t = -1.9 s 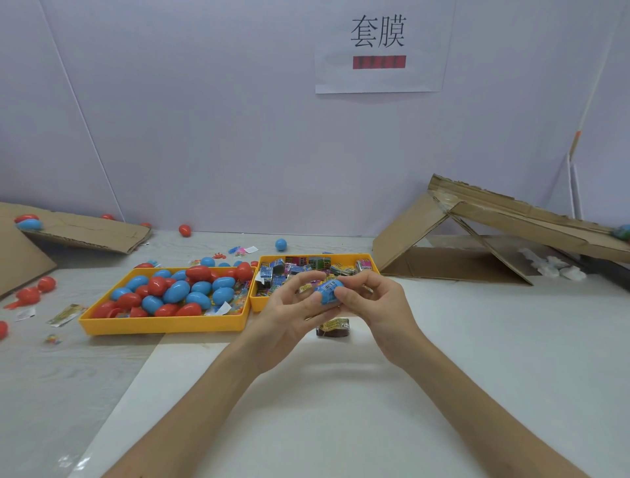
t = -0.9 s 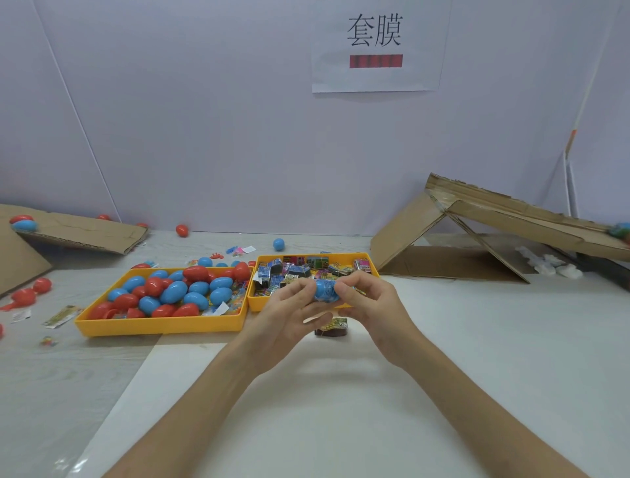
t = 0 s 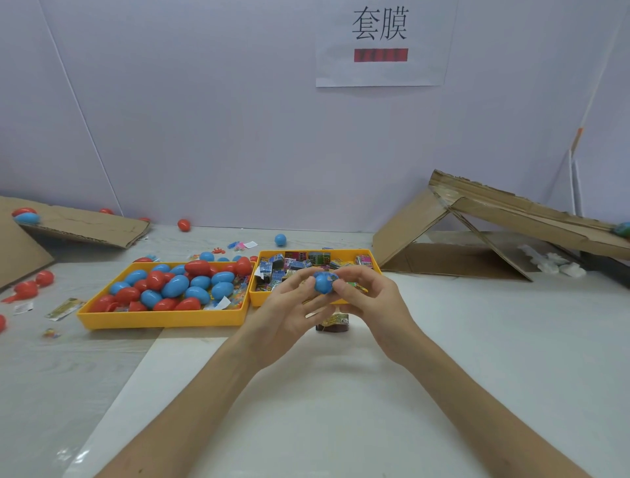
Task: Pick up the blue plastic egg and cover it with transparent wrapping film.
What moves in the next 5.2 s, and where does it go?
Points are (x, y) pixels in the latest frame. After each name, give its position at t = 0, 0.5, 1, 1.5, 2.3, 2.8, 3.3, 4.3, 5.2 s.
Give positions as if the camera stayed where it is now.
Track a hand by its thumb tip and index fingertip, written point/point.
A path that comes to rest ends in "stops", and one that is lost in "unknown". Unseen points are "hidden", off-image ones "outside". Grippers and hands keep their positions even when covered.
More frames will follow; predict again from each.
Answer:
blue plastic egg with blue printed film: (326, 283) (327, 290) (334, 295) (333, 296) (325, 286) (326, 285) (322, 285) (326, 288) (326, 289)
left hand: (317, 277)/(330, 270) (323, 283)/(337, 274) (328, 288)/(341, 278) (328, 290)/(341, 279) (315, 273)/(337, 279) (314, 276)/(336, 278) (313, 267)/(338, 278) (314, 272)/(338, 277) (317, 273)/(334, 277)
right hand: (336, 283)/(333, 276) (339, 281)/(328, 280) (344, 278)/(344, 292) (340, 283)/(346, 294) (331, 289)/(332, 285) (335, 289)/(334, 284) (327, 293)/(329, 282) (323, 301)/(331, 279) (326, 306)/(333, 285)

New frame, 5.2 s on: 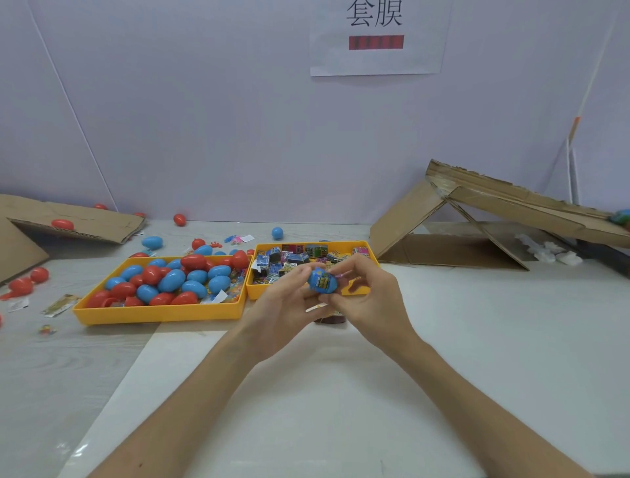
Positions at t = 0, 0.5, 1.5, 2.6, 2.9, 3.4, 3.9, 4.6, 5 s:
left hand: (314, 265)/(331, 268) (317, 282)/(320, 257) (318, 271)/(326, 260) (309, 267)/(317, 256) (311, 270)/(315, 258) (317, 275)/(321, 260) (323, 279)/(329, 263) (308, 262)/(326, 265) (310, 264)/(329, 264)
right hand: (323, 297)/(330, 277) (334, 262)/(329, 260) (342, 260)/(330, 270) (340, 268)/(338, 268) (332, 279)/(333, 276) (336, 277)/(337, 283) (341, 277)/(339, 282) (328, 282)/(330, 263) (333, 272)/(331, 262)

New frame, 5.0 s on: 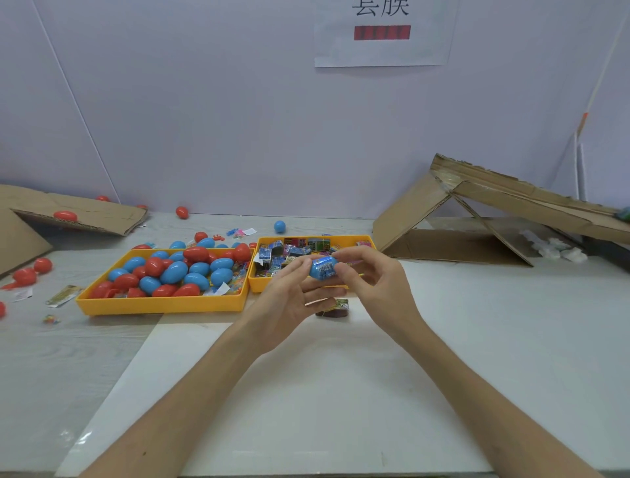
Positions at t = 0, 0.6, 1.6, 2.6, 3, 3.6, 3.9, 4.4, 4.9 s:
blue plastic egg with blue printed film: (323, 268) (326, 270) (540, 193) hidden hidden hidden hidden hidden hidden
blue plastic egg: (222, 277) (222, 277) (222, 277) (222, 277) (222, 277) (222, 279) (225, 255) (311, 277) (311, 302)
yellow printed film sleeve: hidden hidden hidden (330, 304) (359, 283) (349, 286) (348, 270) (346, 278) (348, 294)
left hand: (312, 257)/(332, 258) (314, 259)/(337, 258) (331, 308)/(336, 291) (327, 304)/(330, 289) (322, 304)/(325, 287) (221, 281)/(216, 265) (231, 264)/(223, 247) (306, 274)/(312, 260) (308, 290)/(324, 305)
right hand: (335, 265)/(334, 256) (331, 274)/(335, 263) (374, 244)/(367, 239) (341, 310)/(344, 309) (362, 285)/(359, 284) (346, 292)/(355, 282) (347, 271)/(343, 273) (345, 285)/(337, 266) (355, 292)/(334, 285)

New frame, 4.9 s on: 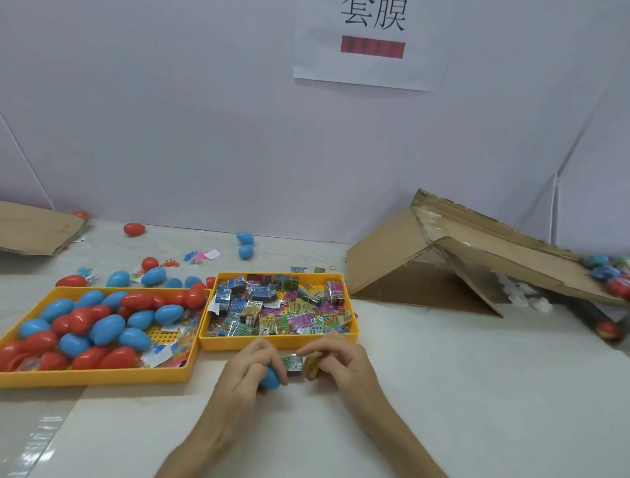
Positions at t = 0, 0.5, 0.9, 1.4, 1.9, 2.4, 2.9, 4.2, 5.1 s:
blue plastic egg: (269, 377) (262, 368) (259, 362) (278, 359) (279, 359) (281, 365) (281, 369) (284, 384) (287, 381)
yellow printed film sleeve: (312, 366) (296, 360) (293, 361) (299, 357) (298, 355) (301, 357) (301, 360) (303, 378) (298, 381)
left hand: (266, 364)/(284, 384) (291, 369)/(289, 359) (284, 351)/(292, 357) (287, 365)/(285, 341) (285, 364)/(285, 349) (286, 369)/(286, 354) (287, 373)/(287, 356) (290, 399)/(287, 366) (286, 400)/(289, 369)
right hand: (321, 361)/(298, 355) (302, 362)/(288, 345) (301, 354)/(293, 345) (305, 355)/(298, 338) (305, 353)/(298, 336) (307, 358)/(307, 348) (309, 355)/(305, 345) (308, 372)/(308, 359) (301, 384)/(303, 369)

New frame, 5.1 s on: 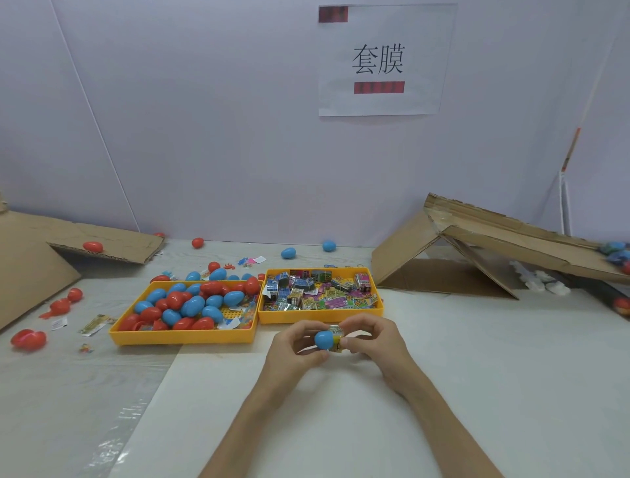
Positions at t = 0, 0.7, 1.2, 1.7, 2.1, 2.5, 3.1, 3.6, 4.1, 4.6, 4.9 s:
blue plastic egg: (327, 340) (328, 340) (327, 340) (325, 339) (324, 336) (325, 337) (322, 339) (323, 338) (324, 337) (321, 337) (316, 333)
yellow printed film sleeve: (336, 339) (333, 342) (332, 339) (330, 339) (332, 336) (332, 338) (330, 339) (331, 337) (330, 337) (323, 337) (319, 334)
left hand: (327, 354)/(328, 329) (323, 334)/(328, 328) (321, 333)/(326, 327) (320, 330)/(323, 328) (319, 332)/(324, 321) (324, 335)/(326, 324) (325, 334)/(327, 327) (323, 335)/(323, 324) (321, 337)/(323, 328) (326, 340)/(319, 319) (322, 342)/(315, 318)
right hand: (338, 342)/(339, 328) (332, 342)/(333, 328) (330, 346)/(332, 329) (330, 337)/(331, 327) (334, 331)/(334, 329) (334, 332)/(335, 330) (330, 342)/(329, 333) (326, 343)/(329, 323) (324, 345)/(327, 324) (321, 347)/(318, 320) (340, 320)/(334, 322)

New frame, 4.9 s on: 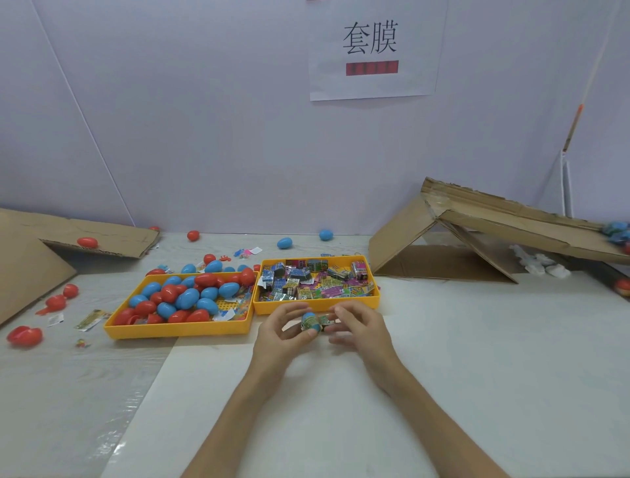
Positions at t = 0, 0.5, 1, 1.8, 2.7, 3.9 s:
blue plastic egg: (311, 322) (321, 325) (324, 331) (321, 325) (316, 318) (320, 329)
left hand: (317, 331)/(310, 307) (323, 336)/(317, 308) (327, 336)/(326, 313) (319, 329)/(321, 306) (309, 318)/(315, 317) (315, 331)/(318, 311)
right hand: (335, 309)/(329, 311) (326, 315)/(325, 318) (325, 315)/(329, 323) (329, 312)/(325, 316) (321, 320)/(319, 311) (326, 321)/(327, 323)

